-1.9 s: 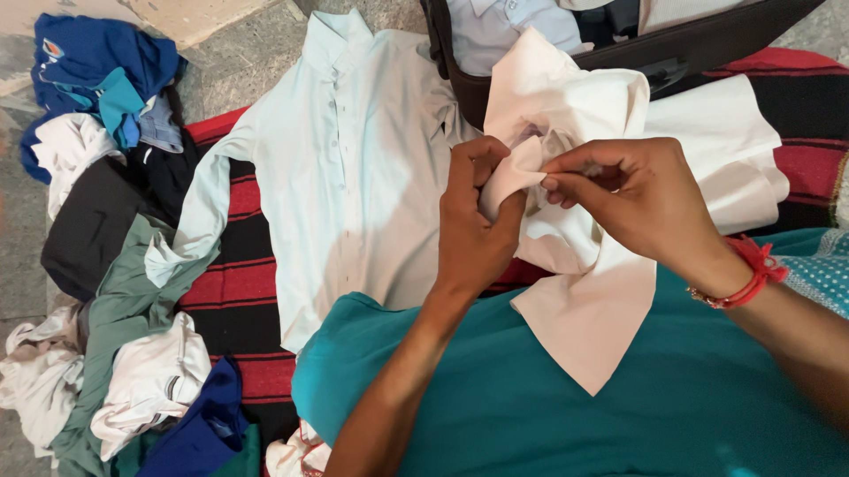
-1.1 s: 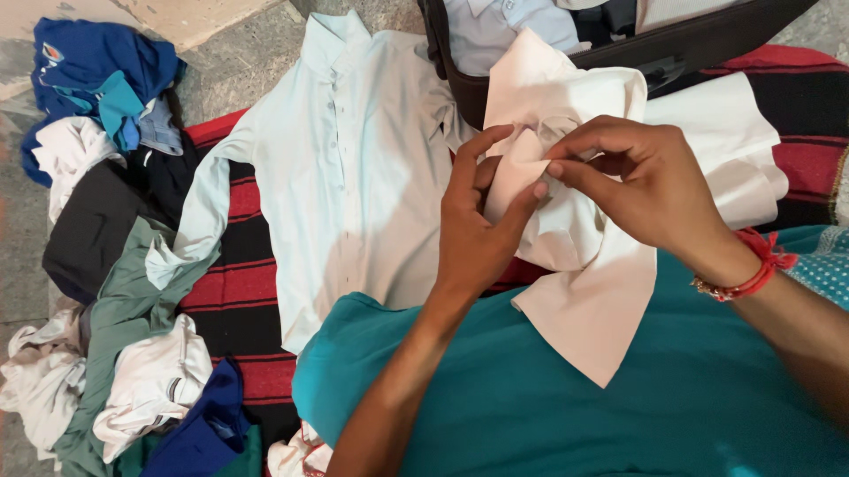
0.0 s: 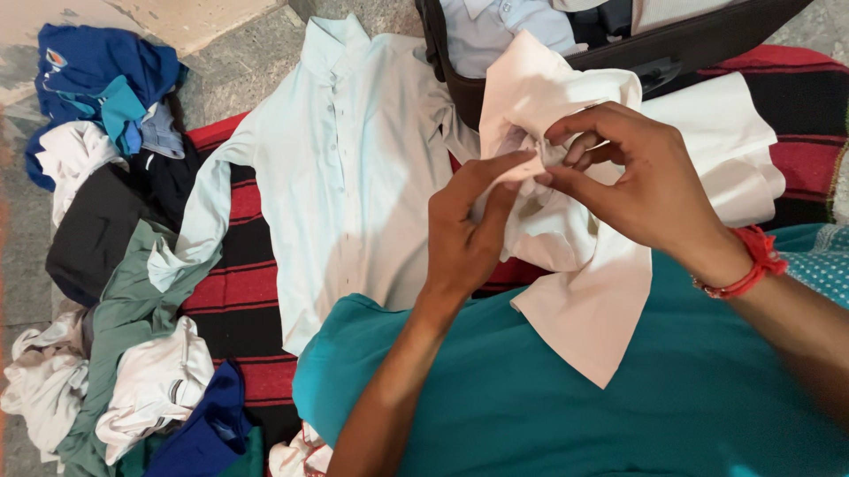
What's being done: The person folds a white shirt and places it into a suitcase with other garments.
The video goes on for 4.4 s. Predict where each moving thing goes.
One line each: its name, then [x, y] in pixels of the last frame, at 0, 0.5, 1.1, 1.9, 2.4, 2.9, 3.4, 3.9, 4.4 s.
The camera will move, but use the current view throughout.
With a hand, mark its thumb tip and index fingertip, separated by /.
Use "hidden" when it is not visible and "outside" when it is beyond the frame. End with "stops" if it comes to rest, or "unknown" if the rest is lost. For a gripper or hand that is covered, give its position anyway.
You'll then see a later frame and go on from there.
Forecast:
white shirt with lilac collar lining: [584, 219] [560, 184] [543, 157] [557, 146] [602, 166] [600, 169] [591, 175] [594, 175] [581, 167]
left hand: [509, 179]/[522, 157] [417, 149]/[433, 133] [342, 147]/[361, 134] [399, 147]/[408, 134] [498, 179]/[509, 178] [517, 199]/[511, 162] [476, 160]/[479, 172] [470, 175]/[474, 160] [416, 180]/[422, 154]
right hand: [547, 178]/[551, 137] [563, 206]/[557, 133] [568, 152]/[596, 120] [630, 108]/[645, 65] [543, 181]/[555, 148] [562, 156]/[561, 145] [610, 104]/[614, 108] [629, 76]/[638, 74] [613, 96]/[617, 87]

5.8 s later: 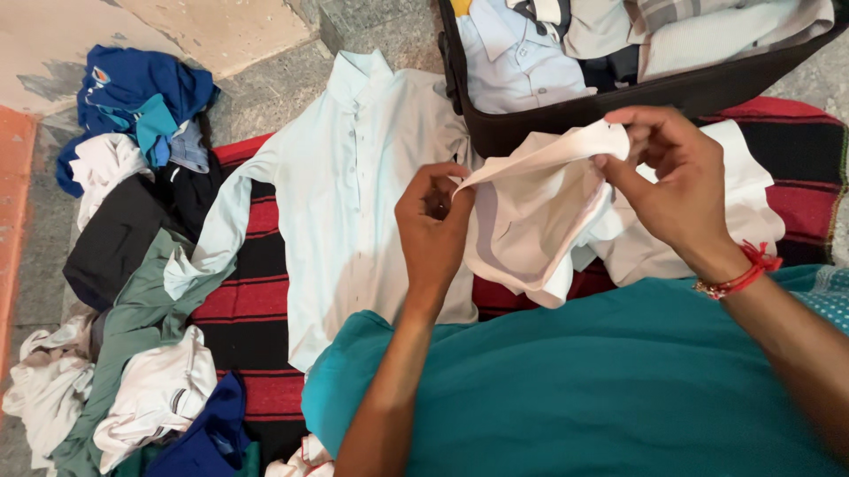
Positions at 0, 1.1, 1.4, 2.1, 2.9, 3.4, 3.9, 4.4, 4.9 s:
white shirt with lilac collar lining: [597, 199] [598, 197] [599, 204] [601, 206] [608, 205] [603, 216] [610, 194] [611, 195] [606, 204]
left hand: [470, 190]/[466, 184] [508, 202]/[481, 156] [513, 201]/[481, 140] [512, 211]/[480, 157] [538, 215]/[513, 175] [526, 205]/[531, 196] [516, 216]/[537, 193] [547, 206]/[542, 200] [549, 218]/[547, 205]
right hand: [600, 159]/[611, 127] [569, 187]/[564, 166] [566, 192]/[559, 182] [585, 168]/[593, 166] [597, 182]/[561, 178] [587, 177]/[575, 167] [566, 191]/[561, 184] [562, 195]/[554, 201] [557, 204]/[554, 201]

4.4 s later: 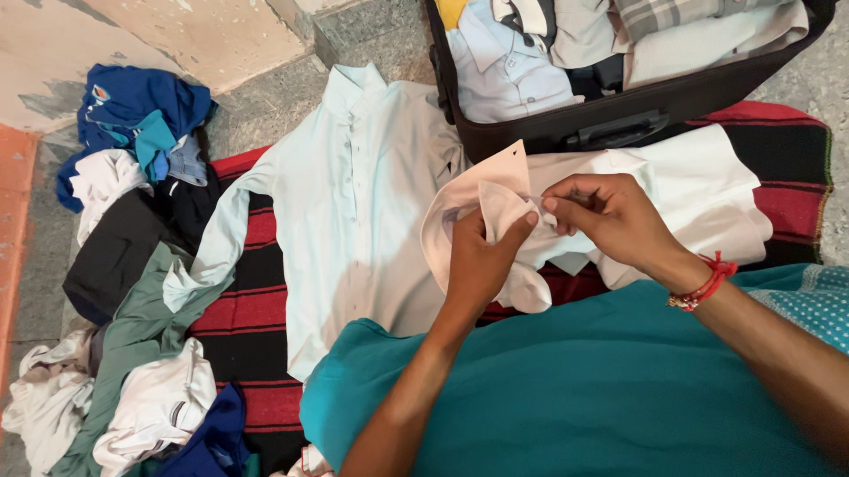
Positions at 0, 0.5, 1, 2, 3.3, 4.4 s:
right hand: [550, 206]/[543, 212] [546, 215]/[543, 212] [547, 214]/[545, 204] [551, 223]/[564, 217] [555, 222]/[553, 225] [547, 222]/[536, 220]

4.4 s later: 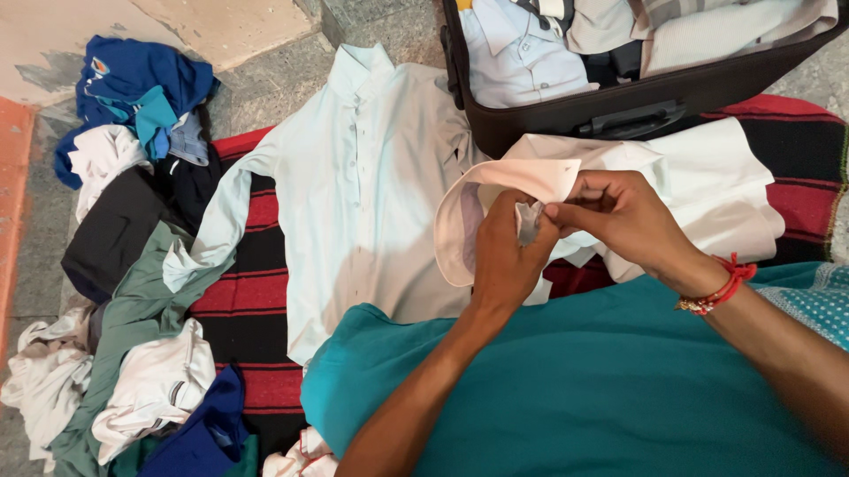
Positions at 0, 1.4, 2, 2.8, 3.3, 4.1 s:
left hand: [551, 215]/[534, 208] [536, 226]/[548, 203] [534, 206]/[533, 203] [550, 218]/[548, 204] [552, 213]/[547, 199] [554, 209]/[545, 207]
right hand: [554, 210]/[543, 207] [583, 174]/[580, 184] [554, 215]/[550, 191] [556, 205]/[570, 191] [564, 193]/[569, 182] [562, 197]/[560, 199]

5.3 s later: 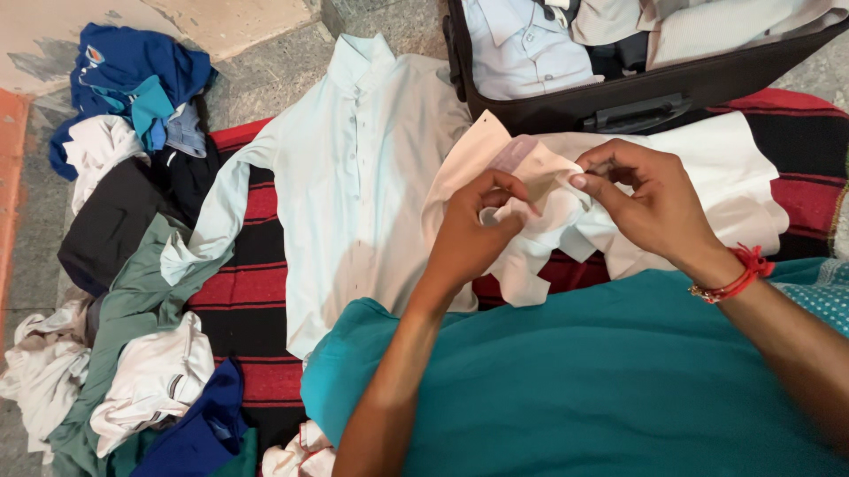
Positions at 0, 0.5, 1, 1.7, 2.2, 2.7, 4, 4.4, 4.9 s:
white shirt with lilac collar lining: [590, 205] [601, 201] [605, 197] [596, 204] [590, 203] [600, 203] [602, 202] [608, 197] [601, 205]
left hand: [523, 215]/[524, 201] [549, 211]/[549, 213] [548, 202]/[553, 201] [544, 202]/[549, 201] [547, 206]/[553, 206] [545, 205]/[549, 208] [547, 196]/[551, 208] [538, 221]/[544, 213] [561, 225]/[548, 211]
right hand: [576, 182]/[577, 174] [557, 215]/[554, 190] [559, 204]/[560, 186] [557, 208]/[560, 193] [561, 213]/[562, 196] [565, 199]/[597, 181] [555, 209]/[558, 190] [567, 194]/[565, 182] [558, 205]/[555, 186]

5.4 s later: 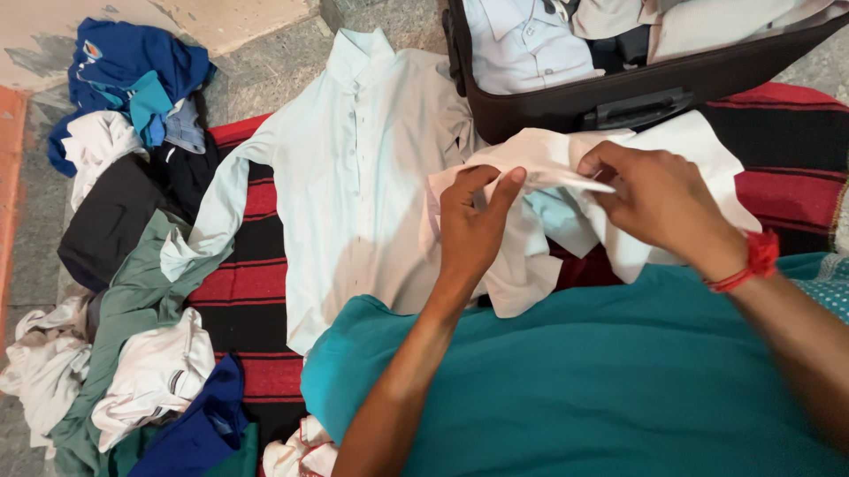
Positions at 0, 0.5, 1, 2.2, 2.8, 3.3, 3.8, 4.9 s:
white shirt with lilac collar lining: [577, 192] [544, 200] [543, 187] [572, 182] [580, 204] [582, 212] [576, 221] [570, 220]
left hand: [520, 174]/[514, 186] [472, 160]/[486, 179] [410, 156]/[429, 182] [425, 157]/[447, 169] [497, 168]/[501, 195] [526, 189]/[534, 189] [531, 189]/[540, 178] [536, 187]/[535, 180]
right hand: [595, 196]/[589, 171] [581, 181]/[611, 127] [666, 190]/[663, 171] [724, 147]/[755, 121] [587, 163]/[586, 144] [546, 190]/[552, 166] [557, 177]/[562, 170] [550, 187]/[564, 170]

